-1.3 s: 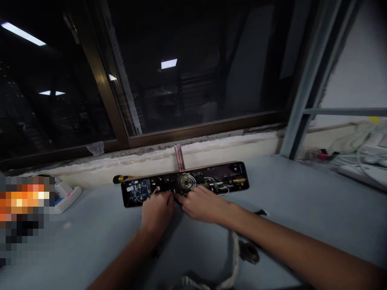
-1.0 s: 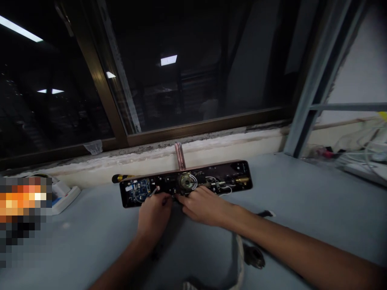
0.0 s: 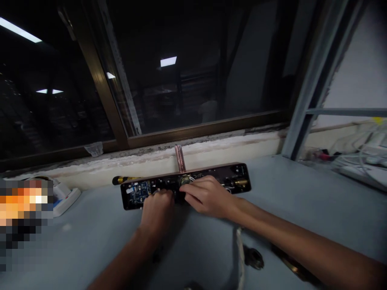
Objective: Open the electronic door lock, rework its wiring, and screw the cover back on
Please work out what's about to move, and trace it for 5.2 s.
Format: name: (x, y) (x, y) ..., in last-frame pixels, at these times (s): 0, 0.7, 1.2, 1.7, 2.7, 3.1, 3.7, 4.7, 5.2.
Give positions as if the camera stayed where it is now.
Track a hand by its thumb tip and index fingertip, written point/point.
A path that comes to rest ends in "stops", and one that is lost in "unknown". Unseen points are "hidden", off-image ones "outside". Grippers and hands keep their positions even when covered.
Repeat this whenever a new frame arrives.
left hand: (168, 196)/(171, 201) (172, 196)/(171, 199) (173, 194)/(170, 198) (174, 194)/(171, 196) (173, 194)/(171, 198) (174, 194)/(171, 199) (173, 194)/(172, 197) (172, 192)/(168, 189) (170, 188)/(166, 172)
right hand: (187, 191)/(183, 194) (245, 167)/(236, 159) (242, 165)/(233, 161) (240, 167)/(233, 161) (239, 169)/(233, 162) (239, 171)/(233, 163) stops

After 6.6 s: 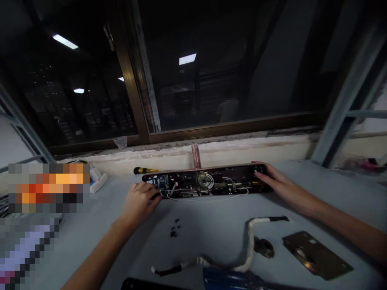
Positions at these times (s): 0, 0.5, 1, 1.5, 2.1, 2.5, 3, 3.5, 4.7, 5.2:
left hand: (159, 196)/(160, 194) (157, 187)/(155, 185) (163, 191)/(165, 191) (161, 201)/(163, 203) (161, 191)/(163, 194) (161, 191)/(162, 194) (160, 191)/(161, 193) (159, 190)/(160, 191) (155, 189)/(149, 170) (157, 190)/(150, 172)

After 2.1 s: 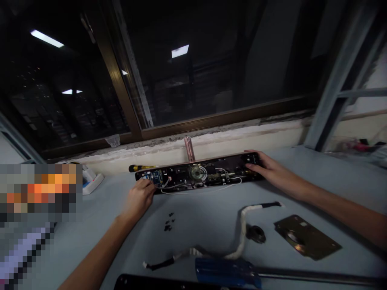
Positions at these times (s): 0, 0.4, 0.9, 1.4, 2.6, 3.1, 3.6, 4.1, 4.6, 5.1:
left hand: (154, 187)/(157, 190) (154, 187)/(156, 190) (153, 187)/(155, 189) (153, 186)/(154, 188) (149, 186)/(142, 167) (151, 187)/(143, 169) (151, 190)/(143, 173) (151, 192)/(145, 173) (151, 193)/(154, 190) (150, 192)/(154, 193)

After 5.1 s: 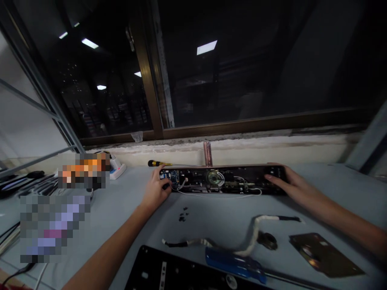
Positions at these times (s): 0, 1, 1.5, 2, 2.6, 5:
left hand: (168, 185)/(171, 186) (169, 185)/(171, 185) (168, 183)/(170, 182) (169, 184)/(170, 182) (176, 192)/(182, 194) unknown

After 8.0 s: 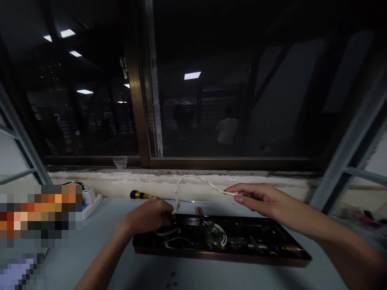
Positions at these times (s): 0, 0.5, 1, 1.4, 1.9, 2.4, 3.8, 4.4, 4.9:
white wrapped cable with black ends: (198, 178) (199, 178) (199, 177) (205, 185) (206, 197) (212, 203) (211, 236) (243, 225) (237, 215)
left hand: (167, 222)/(170, 225) (166, 217)/(171, 221) (167, 214)/(171, 219) (169, 215)/(172, 217) (166, 221)/(169, 222) (170, 220)/(171, 219) (170, 219)/(170, 217) (170, 216)/(170, 215) (170, 219)/(171, 219)
right hand: (232, 195)/(221, 191) (233, 197)/(223, 192) (233, 197)/(225, 196) (240, 209)/(246, 215) (252, 218)/(243, 213) (250, 226)/(258, 228) (239, 228)/(225, 212) (205, 237)/(188, 222) (198, 230)/(187, 221)

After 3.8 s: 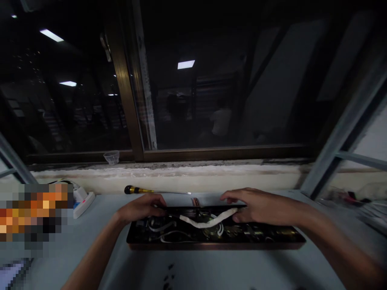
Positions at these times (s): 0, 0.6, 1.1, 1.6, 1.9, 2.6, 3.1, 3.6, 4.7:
white wrapped cable with black ends: (206, 225) (237, 216) (228, 208) (214, 200) (213, 197) (213, 201) (213, 203) (211, 198) (210, 201)
left hand: (165, 214)/(164, 211) (164, 210)/(165, 209) (164, 214)/(166, 213) (161, 216)/(161, 207) (160, 216)/(162, 209) (161, 214)/(162, 208) (160, 214)/(163, 208) (161, 218)/(163, 208) (158, 220)/(162, 209)
right hand: (235, 218)/(221, 202) (201, 229)/(183, 216) (193, 223)/(183, 214) (173, 211)/(167, 210) (170, 212)/(167, 215) (167, 211)/(165, 213) (169, 213)/(166, 214) (169, 213)/(166, 216) (168, 216)/(167, 223)

